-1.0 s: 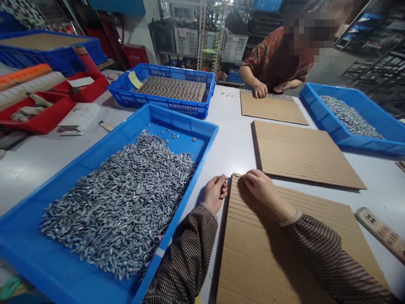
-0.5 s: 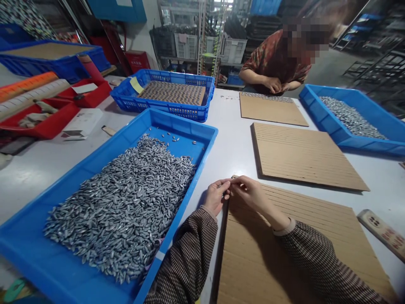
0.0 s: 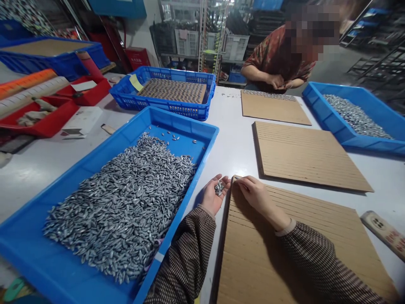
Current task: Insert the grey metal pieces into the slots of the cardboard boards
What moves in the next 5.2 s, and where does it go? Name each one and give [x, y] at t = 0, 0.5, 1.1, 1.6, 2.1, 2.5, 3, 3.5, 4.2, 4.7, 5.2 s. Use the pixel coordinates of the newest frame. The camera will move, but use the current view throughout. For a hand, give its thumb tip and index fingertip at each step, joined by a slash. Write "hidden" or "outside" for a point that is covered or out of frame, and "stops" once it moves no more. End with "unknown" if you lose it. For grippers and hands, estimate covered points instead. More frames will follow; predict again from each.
handful of grey metal pieces: [219, 187] [220, 188] [221, 190] [214, 185] [217, 186] [216, 188] [215, 194] [218, 202] [216, 203] [216, 202] [214, 199]
grey metal piece: hidden hidden [220, 182] [242, 180] [235, 183] stops
grey metal piece: hidden hidden hidden hidden hidden hidden hidden [225, 201] [235, 189] stops
left hand: [219, 180]/[219, 176] [221, 178]/[223, 176] [217, 174]/[224, 179] [214, 179]/[214, 176] [218, 180]/[216, 177] [217, 180]/[219, 177] [217, 183]/[220, 180] [219, 193]/[224, 188] [221, 191]/[222, 187] [226, 194]/[224, 192] [216, 190]/[216, 187]
right hand: [241, 183]/[236, 183] [240, 184]/[235, 183] [225, 182]/[220, 184] [243, 181]/[241, 182] [239, 187]/[235, 189] [240, 189]/[235, 190] [227, 190]/[221, 190] [238, 199]/[231, 199] [238, 191]/[235, 193] [231, 196]/[229, 196] [239, 197]/[234, 197]

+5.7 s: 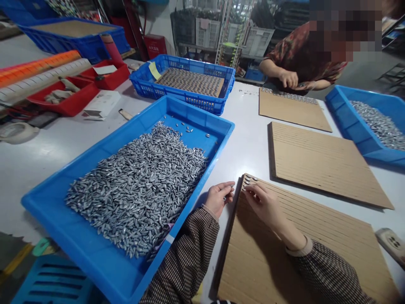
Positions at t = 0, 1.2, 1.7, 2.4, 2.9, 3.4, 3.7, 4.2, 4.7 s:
handful of grey metal pieces: [226, 198] [222, 193] [224, 198] [228, 199] [224, 193] [225, 195] [228, 197] [231, 202] [219, 189]
grey metal piece: hidden hidden hidden [237, 188] [243, 198] [242, 195] [243, 194] hidden hidden
left hand: [235, 187]/[234, 185] [227, 182]/[226, 180] [231, 187]/[230, 183] [239, 191]/[237, 191] [225, 181]/[224, 184] [232, 182]/[232, 182] [238, 188]/[233, 185] [244, 192]/[237, 192] [221, 184]/[222, 177]
right hand: [246, 192]/[243, 191] [248, 197]/[242, 196] [248, 197]/[242, 196] [243, 193]/[238, 190] [249, 202]/[242, 200] [248, 200]/[241, 201] [249, 198]/[243, 199] [245, 194]/[241, 192] [248, 203]/[240, 201]

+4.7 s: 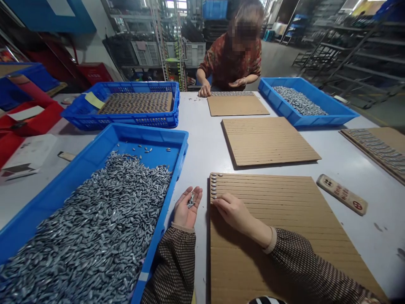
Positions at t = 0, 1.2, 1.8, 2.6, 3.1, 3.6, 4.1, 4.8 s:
handful of grey metal pieces: [191, 201] [198, 207] [198, 203] [194, 201] [198, 205] [200, 208] [189, 201] [198, 207]
grey metal piece: hidden [204, 196] [208, 194] [213, 203] [214, 202] hidden hidden hidden
grey metal piece: hidden hidden hidden hidden hidden [208, 196] [214, 209] [214, 205]
left hand: [192, 195]/[191, 189] [205, 193]/[200, 195] [202, 195]/[200, 189] [195, 193]/[197, 187] [203, 192]/[203, 192] [208, 196]/[205, 196] [190, 195]/[190, 188] [202, 192]/[203, 190]
right hand: [219, 204]/[213, 205] [211, 199]/[205, 198] [215, 197]/[209, 196] [217, 206]/[214, 210] [218, 205]/[215, 206] [211, 197]/[208, 198] [218, 210]/[215, 213] [219, 206]/[214, 205]

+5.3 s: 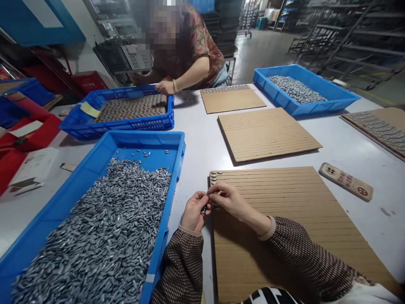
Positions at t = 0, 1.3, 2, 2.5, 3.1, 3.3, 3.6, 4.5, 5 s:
handful of grey metal pieces: [204, 209] [194, 203] [200, 208] [185, 203] [195, 209] [194, 214] hidden hidden [196, 213]
grey metal piece: [208, 195] [215, 212] hidden hidden hidden hidden hidden hidden hidden
grey metal piece: hidden hidden [205, 195] [217, 198] [217, 223] [218, 224] [219, 222] hidden hidden
grey metal piece: hidden hidden hidden hidden hidden hidden hidden [208, 205] [220, 229]
left hand: [210, 196]/[207, 196] [193, 193]/[193, 190] [205, 195]/[203, 195] [189, 193]/[188, 192] [193, 199]/[195, 199] [193, 198]/[196, 197] [196, 200]/[196, 197] [203, 205]/[202, 202] [196, 203]/[193, 199]
right hand: [210, 195]/[208, 196] [222, 217]/[218, 220] [209, 197]/[205, 198] [221, 201]/[219, 200] [221, 225]/[219, 227] [221, 225]/[219, 226] [224, 225]/[220, 225] [215, 210]/[211, 210] [226, 233]/[221, 234]

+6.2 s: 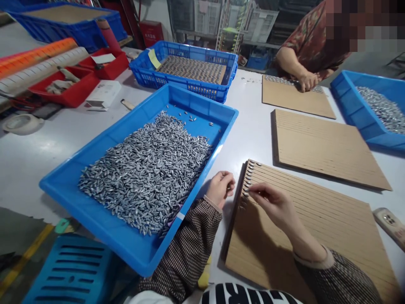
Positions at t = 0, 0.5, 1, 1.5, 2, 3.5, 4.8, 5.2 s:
handful of grey metal pieces: [226, 182] [228, 184] [231, 189] [226, 185] [221, 182] hidden [219, 200] [222, 199]
grey metal piece: [249, 192] [241, 211] [242, 211] hidden hidden hidden hidden hidden
grey metal piece: hidden hidden hidden [248, 187] [259, 202] [242, 218] hidden hidden
left hand: [234, 175]/[231, 177] [230, 175]/[231, 173] [237, 176]/[235, 178] [250, 187]/[245, 186] [229, 179]/[227, 173] [238, 196]/[237, 194] [225, 192]/[226, 187] [224, 188]/[224, 188]
right hand: [252, 196]/[249, 194] [247, 218]/[240, 216] [249, 216]/[243, 213] [252, 195]/[246, 189] [260, 207]/[258, 203] [247, 219]/[242, 215] [244, 230]/[239, 228] [245, 232]/[238, 228]

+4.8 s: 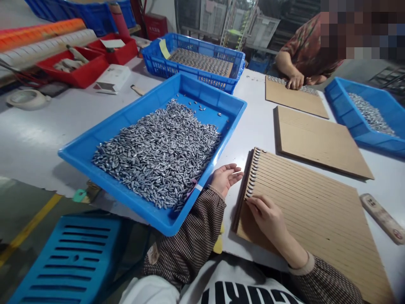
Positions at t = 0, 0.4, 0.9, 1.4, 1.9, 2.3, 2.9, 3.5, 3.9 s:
grey metal piece: hidden hidden [246, 176] [253, 193] [246, 203] [247, 200] hidden hidden hidden
grey metal piece: hidden hidden hidden hidden hidden hidden [237, 181] [247, 208] [246, 207]
left hand: [235, 171]/[235, 167] [234, 168]/[234, 168] [249, 173]/[246, 174] [232, 170]/[228, 166] [231, 167]/[233, 167] [232, 164]/[240, 169] [227, 160]/[240, 165] [228, 164]/[233, 167] [229, 166]/[233, 167]
right hand: [252, 203]/[247, 203] [253, 206]/[246, 203] [250, 183]/[247, 180] [259, 199]/[253, 197] [254, 210]/[246, 206] [253, 200]/[247, 193] [243, 184]/[237, 184] [255, 214]/[248, 213] [254, 214]/[246, 211]

